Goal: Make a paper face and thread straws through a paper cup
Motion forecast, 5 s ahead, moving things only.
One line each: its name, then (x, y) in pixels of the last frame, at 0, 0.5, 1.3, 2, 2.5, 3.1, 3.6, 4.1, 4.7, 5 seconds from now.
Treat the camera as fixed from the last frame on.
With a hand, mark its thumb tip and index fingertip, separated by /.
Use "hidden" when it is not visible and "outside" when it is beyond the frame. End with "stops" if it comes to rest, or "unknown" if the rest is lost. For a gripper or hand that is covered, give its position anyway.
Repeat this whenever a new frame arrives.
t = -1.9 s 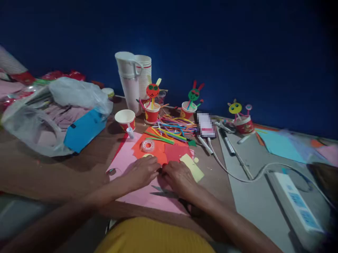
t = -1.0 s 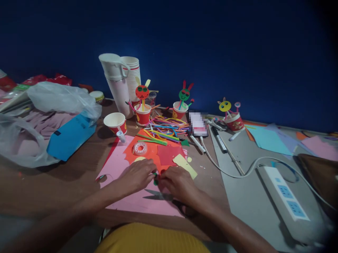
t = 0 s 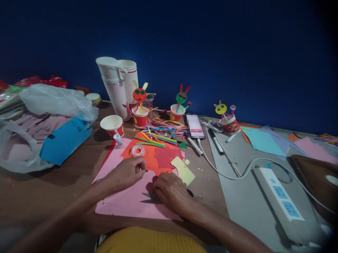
small green paper circle: (145, 170) (159, 164) (160, 163) (161, 164) (162, 165) (164, 166) (164, 166) (164, 166) hidden hidden
left hand: (142, 171)/(143, 172) (157, 162)/(160, 165) (156, 167)/(157, 170) (162, 183)/(162, 170) (162, 183)/(163, 168) (164, 181)/(165, 168) (165, 182)/(165, 168) stops
right hand: (157, 188)/(155, 191) (168, 167)/(166, 164) (172, 163)/(170, 165) (168, 171)/(166, 168) (171, 168)/(168, 168) (190, 171)/(189, 171) (183, 169)/(176, 162) (184, 169)/(174, 161) (187, 177)/(182, 175) (178, 167)/(169, 163)

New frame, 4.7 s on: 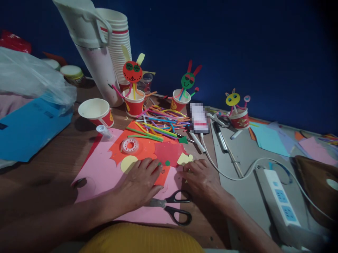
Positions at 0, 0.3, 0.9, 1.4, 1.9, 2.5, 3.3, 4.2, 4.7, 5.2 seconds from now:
left hand: (162, 185)/(162, 168) (162, 185)/(161, 168) (163, 186)/(162, 169) (162, 186)/(162, 168) (163, 185)/(161, 167) (162, 185)/(162, 168) (149, 170)/(159, 165) (148, 191)/(160, 183) (175, 186)/(176, 189) (164, 186)/(168, 183)
right hand: (185, 177)/(180, 174) (176, 167)/(166, 161) (173, 152)/(164, 147) (177, 162)/(168, 154) (183, 165)/(173, 159) (184, 182)/(178, 175) (170, 172)/(163, 167) (169, 171)/(162, 165) (172, 170)/(166, 162) (184, 189)/(180, 180)

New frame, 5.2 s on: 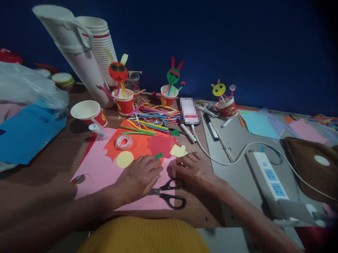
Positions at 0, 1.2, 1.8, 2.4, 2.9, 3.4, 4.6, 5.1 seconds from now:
left hand: (157, 175)/(162, 172) (167, 177)/(165, 180) (168, 172)/(167, 176) (161, 166)/(159, 173) (156, 160)/(153, 164) (151, 149)/(149, 154) (142, 158)/(142, 171) unknown
right hand: (177, 176)/(173, 168) (184, 169)/(185, 171) (191, 167)/(192, 170) (177, 172)/(178, 174) (188, 155)/(189, 158) (151, 151)/(147, 150) (132, 64)/(136, 72) (148, 87)/(143, 86)

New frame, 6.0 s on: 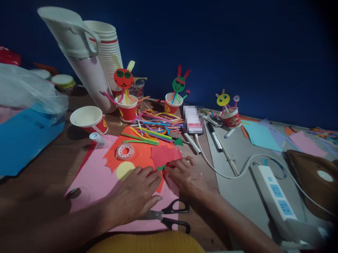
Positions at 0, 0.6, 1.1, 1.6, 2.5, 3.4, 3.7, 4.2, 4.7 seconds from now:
white marker pen: (192, 143) (192, 143) (192, 143) (192, 142) (178, 172) (200, 159) (194, 164) (188, 177) (181, 173)
black marker cap: hidden hidden hidden (181, 129) (153, 174) (148, 165) (152, 159) (158, 150) (158, 150)
left hand: (161, 196)/(162, 179) (156, 187)/(159, 174) (158, 188)/(160, 172) (155, 188)/(160, 172) (147, 177)/(149, 169) (144, 167)/(150, 163) (147, 156)/(153, 149) (155, 180)/(158, 170) (157, 183)/(157, 172)
right hand: (172, 176)/(164, 171) (172, 174)/(165, 170) (194, 150)/(190, 152) (196, 147)/(196, 146) (187, 171)/(184, 169) (191, 156)/(184, 156) (187, 161)/(180, 158) (178, 172)/(172, 169) (168, 168)/(169, 169)

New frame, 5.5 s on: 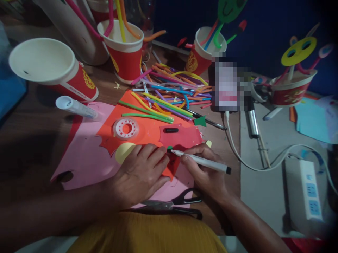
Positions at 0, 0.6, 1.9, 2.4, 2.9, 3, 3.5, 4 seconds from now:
white marker pen: (201, 161) (200, 162) (202, 162) (203, 164) (205, 166) (206, 165) (214, 168) (215, 185)
right hand: (184, 155)/(185, 157) (182, 157)/(184, 157) (184, 156)/(186, 158) (186, 157)/(188, 161) (187, 159)/(190, 162) (189, 158)/(192, 161) (195, 164)/(200, 154) (195, 176)/(196, 169)

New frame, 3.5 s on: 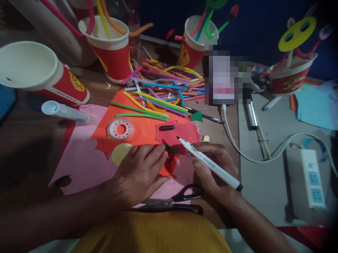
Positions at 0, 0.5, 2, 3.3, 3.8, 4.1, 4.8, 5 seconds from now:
white marker pen: (210, 164) (212, 181) (196, 168) (194, 168) (194, 169) (195, 168) (197, 167) (198, 168)
right hand: (192, 161)/(196, 150) (192, 173)/(192, 166) (180, 162)/(182, 159) (178, 164)/(177, 159) (179, 164)/(178, 159) (179, 163)/(180, 159) (181, 161)/(182, 158) (181, 161)/(182, 159)

